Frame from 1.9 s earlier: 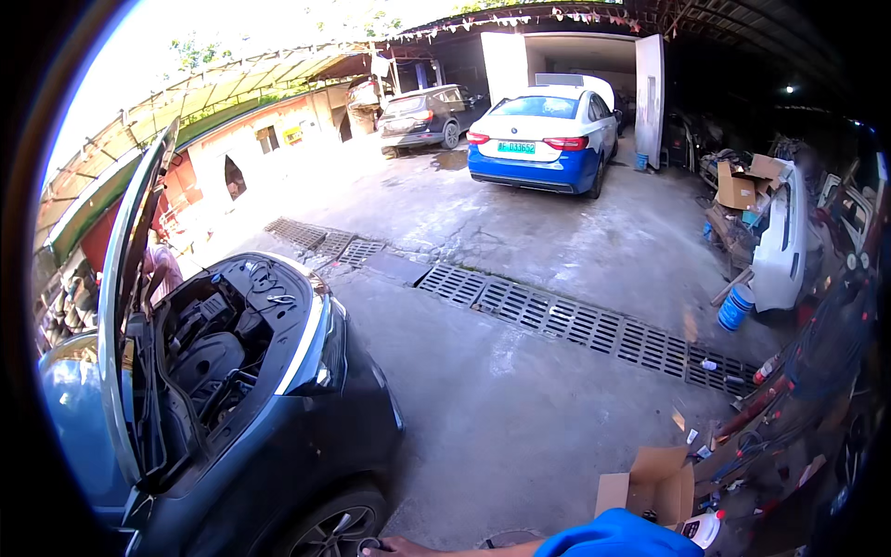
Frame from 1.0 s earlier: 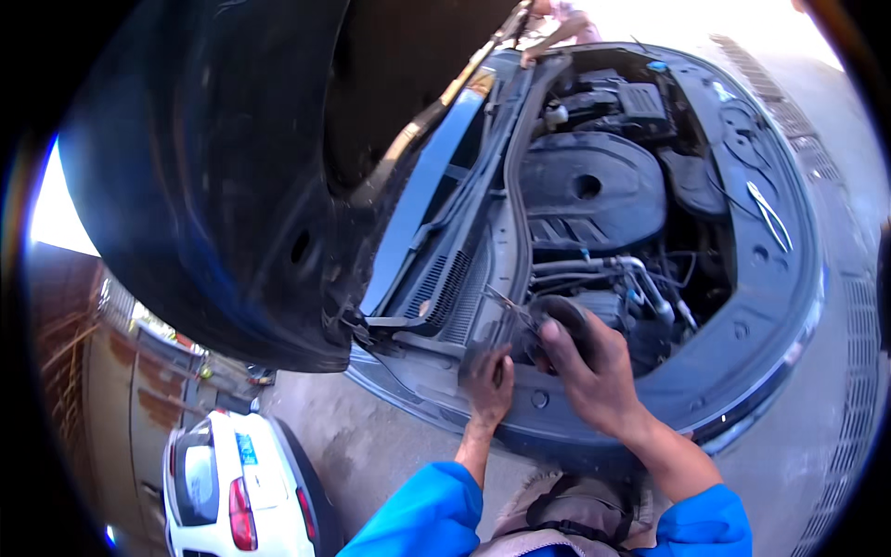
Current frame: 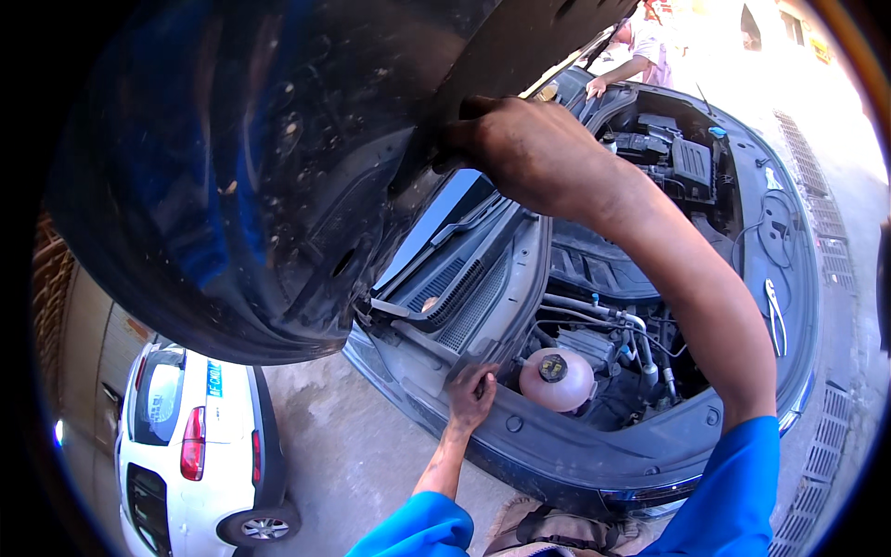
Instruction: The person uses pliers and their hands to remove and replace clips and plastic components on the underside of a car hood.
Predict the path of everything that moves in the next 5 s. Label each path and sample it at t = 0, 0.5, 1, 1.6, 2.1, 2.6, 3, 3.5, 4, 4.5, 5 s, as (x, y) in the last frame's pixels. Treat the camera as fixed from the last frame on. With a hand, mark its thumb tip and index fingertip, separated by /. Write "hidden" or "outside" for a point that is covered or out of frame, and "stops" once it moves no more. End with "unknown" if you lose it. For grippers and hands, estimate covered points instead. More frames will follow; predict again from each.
black-handled clip pliers: (445, 156) (434, 142) (438, 180) (423, 195) (446, 188) (472, 197) (489, 203) (443, 257) (425, 243) (407, 227) (414, 214)
left hand: (492, 373)/(493, 366) (495, 377)/(498, 370) (499, 381)/(502, 375) (498, 379)/(501, 373) (501, 378)/(503, 371) (501, 378)/(501, 369) (505, 382)/(506, 373) (510, 379)/(512, 371) (494, 389)/(488, 374) stops
right hand: (488, 144)/(470, 151) (461, 159)/(451, 160) (472, 191)/(453, 173) (440, 191)/(439, 178) (450, 220)/(445, 198) (450, 196)/(450, 192) (495, 194)/(494, 185) (443, 245)/(439, 250) (406, 245)/(420, 230) (386, 232)/(417, 213) (397, 203)/(396, 236)

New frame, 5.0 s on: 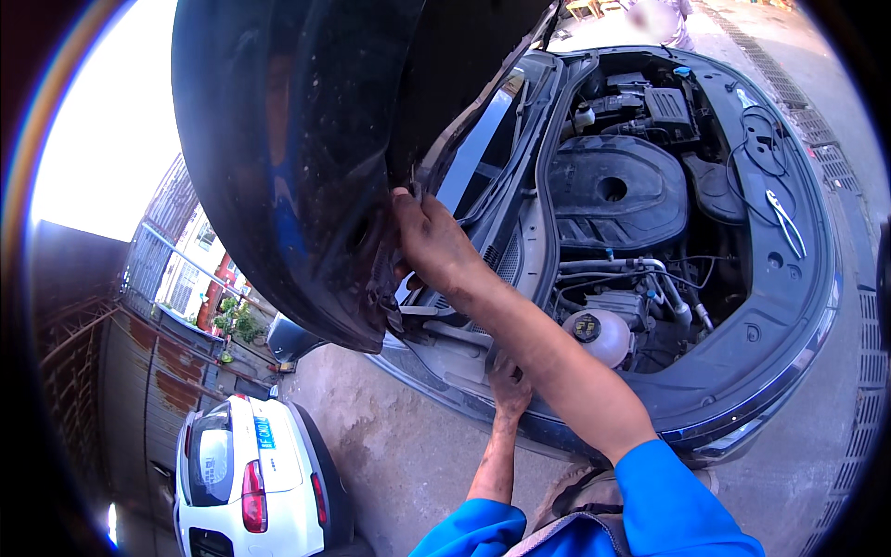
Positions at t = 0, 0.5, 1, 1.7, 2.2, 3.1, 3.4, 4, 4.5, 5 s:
black-handled clip pliers: (416, 198) (406, 178) (392, 173) (426, 175) (447, 204) (484, 201) (449, 193) (453, 179) (429, 156) (444, 162)
left hand: (532, 365)/(524, 352) (534, 362)/(529, 352) (532, 368)/(530, 360) (531, 345)/(532, 336) (421, 207)/(435, 180) (429, 182)/(446, 160) (428, 184)/(441, 177) (426, 184)/(435, 170) (415, 195)/(425, 174) (417, 206)/(429, 185)
right hand: (398, 188)/(405, 224) (384, 185)/(403, 207) (382, 191)/(392, 202) (412, 172)/(413, 196) (435, 168)/(431, 189) (445, 179)/(448, 165) (455, 172)/(442, 185) (446, 175)/(440, 186) (413, 185)/(411, 173) (426, 187)/(427, 168)

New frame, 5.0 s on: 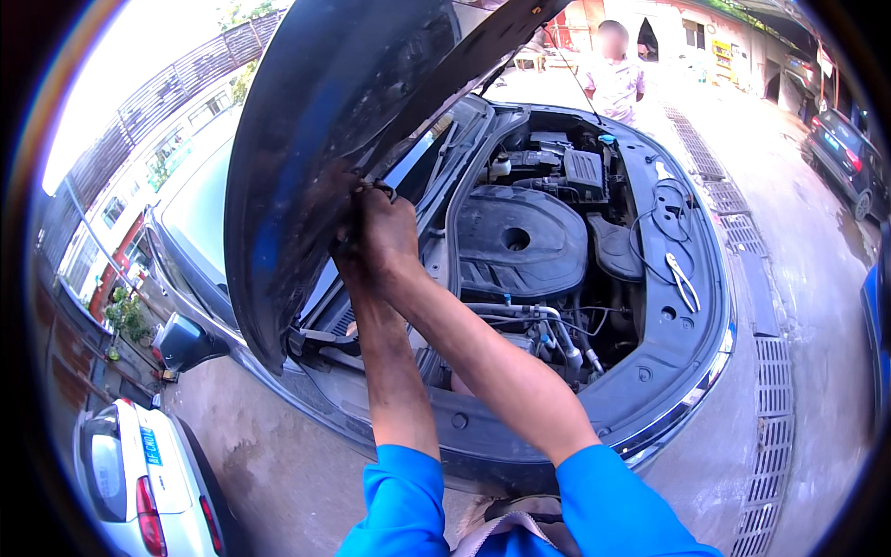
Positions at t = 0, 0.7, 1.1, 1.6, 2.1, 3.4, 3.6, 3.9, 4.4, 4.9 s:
left hand: (337, 231)/(352, 212) (338, 231)/(354, 215) (369, 211)/(386, 197) (389, 203)/(408, 193) (370, 192)/(379, 173) (342, 199)/(353, 188) (351, 193)/(361, 171) (348, 197)/(358, 171) (395, 183)/(404, 160) (387, 202)/(395, 182)
right hand: (349, 214)/(352, 194) (342, 214)/(338, 203) (380, 209)/(384, 198) (416, 185)/(398, 193) (419, 189)/(425, 192) (404, 182)/(393, 168) (396, 190)/(392, 176) (380, 215)/(378, 202) (422, 201)/(405, 182) (415, 217)/(399, 197)

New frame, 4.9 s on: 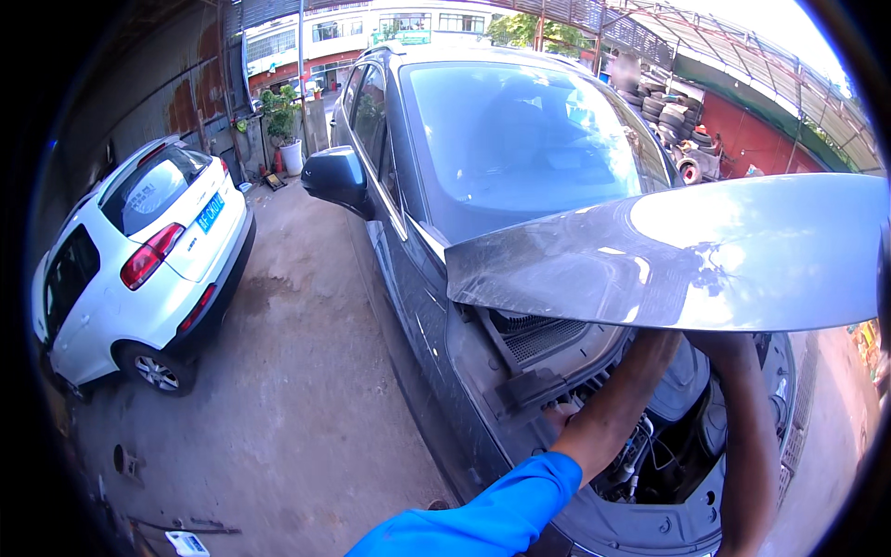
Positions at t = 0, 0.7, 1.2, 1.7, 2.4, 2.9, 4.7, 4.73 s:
black-handled clip pliers: hidden hidden (679, 470) (662, 494) (626, 500) (637, 496) (747, 450) (743, 452)
left hand: (659, 258)/(675, 250) (643, 308)/(657, 305) (632, 350)/(633, 371) (643, 290)/(611, 244) (671, 282)/(653, 251) (695, 318)/(694, 309) (577, 428)/(569, 421) (576, 428)/(569, 421)
right hand: (685, 298)/(691, 275) (661, 375)/(669, 337) (673, 476)/(679, 460) (657, 503)/(658, 491) (626, 508)/(623, 497) (637, 503)/(632, 491) (747, 455)/(743, 448) (743, 458)/(740, 451)

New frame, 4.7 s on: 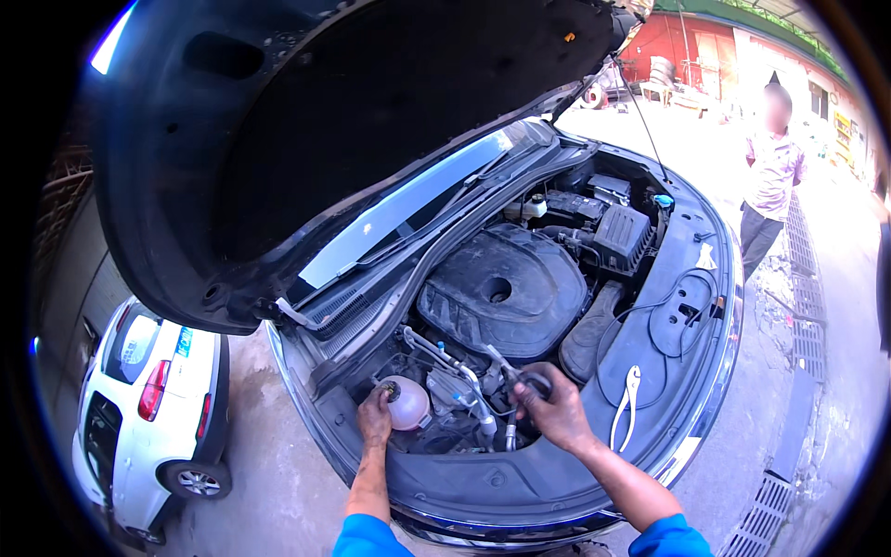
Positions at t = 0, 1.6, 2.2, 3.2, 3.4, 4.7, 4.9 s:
black-handled clip pliers: (523, 377) (757, 453) (788, 400) (749, 190) (722, 153) (591, 97) (582, 97)
left hand: (385, 394)/(383, 390) (575, 489)/(579, 484) (757, 344)/(756, 340) (705, 235)/(702, 239) (700, 238)/(698, 243) (658, 134)/(655, 134) (658, 145)/(654, 143)
right hand: (519, 386)/(522, 376) (753, 457)/(747, 451) (789, 400)/(783, 398) (750, 191)/(747, 193) (725, 152)/(717, 154) (593, 97)/(588, 95) (584, 98)/(578, 95)

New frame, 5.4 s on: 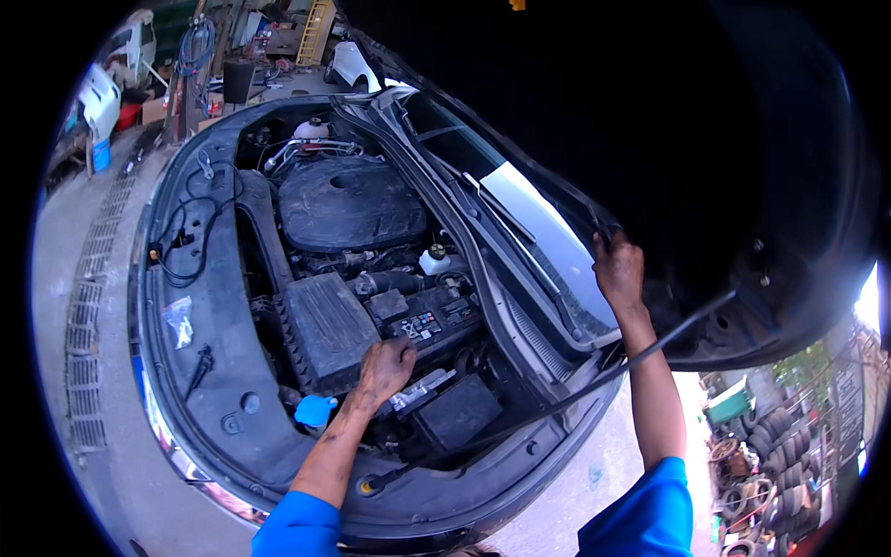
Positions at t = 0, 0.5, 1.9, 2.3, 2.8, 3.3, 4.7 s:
black-handled clip pliers: (604, 231) (591, 200) (576, 199) (587, 201) (581, 192) (576, 190) (574, 196)
left hand: (409, 351)/(409, 351) (401, 376)/(401, 377) (408, 379)/(406, 380) (401, 377)/(401, 379) (402, 378)/(403, 380) (401, 376)/(402, 380) (561, 166)/(559, 186)
right hand: (600, 233)/(608, 239) (587, 200)/(594, 207) (577, 196)/(577, 199) (579, 201)/(585, 213) (576, 190)/(582, 198) (573, 186)/(570, 200) (574, 212)/(575, 203)

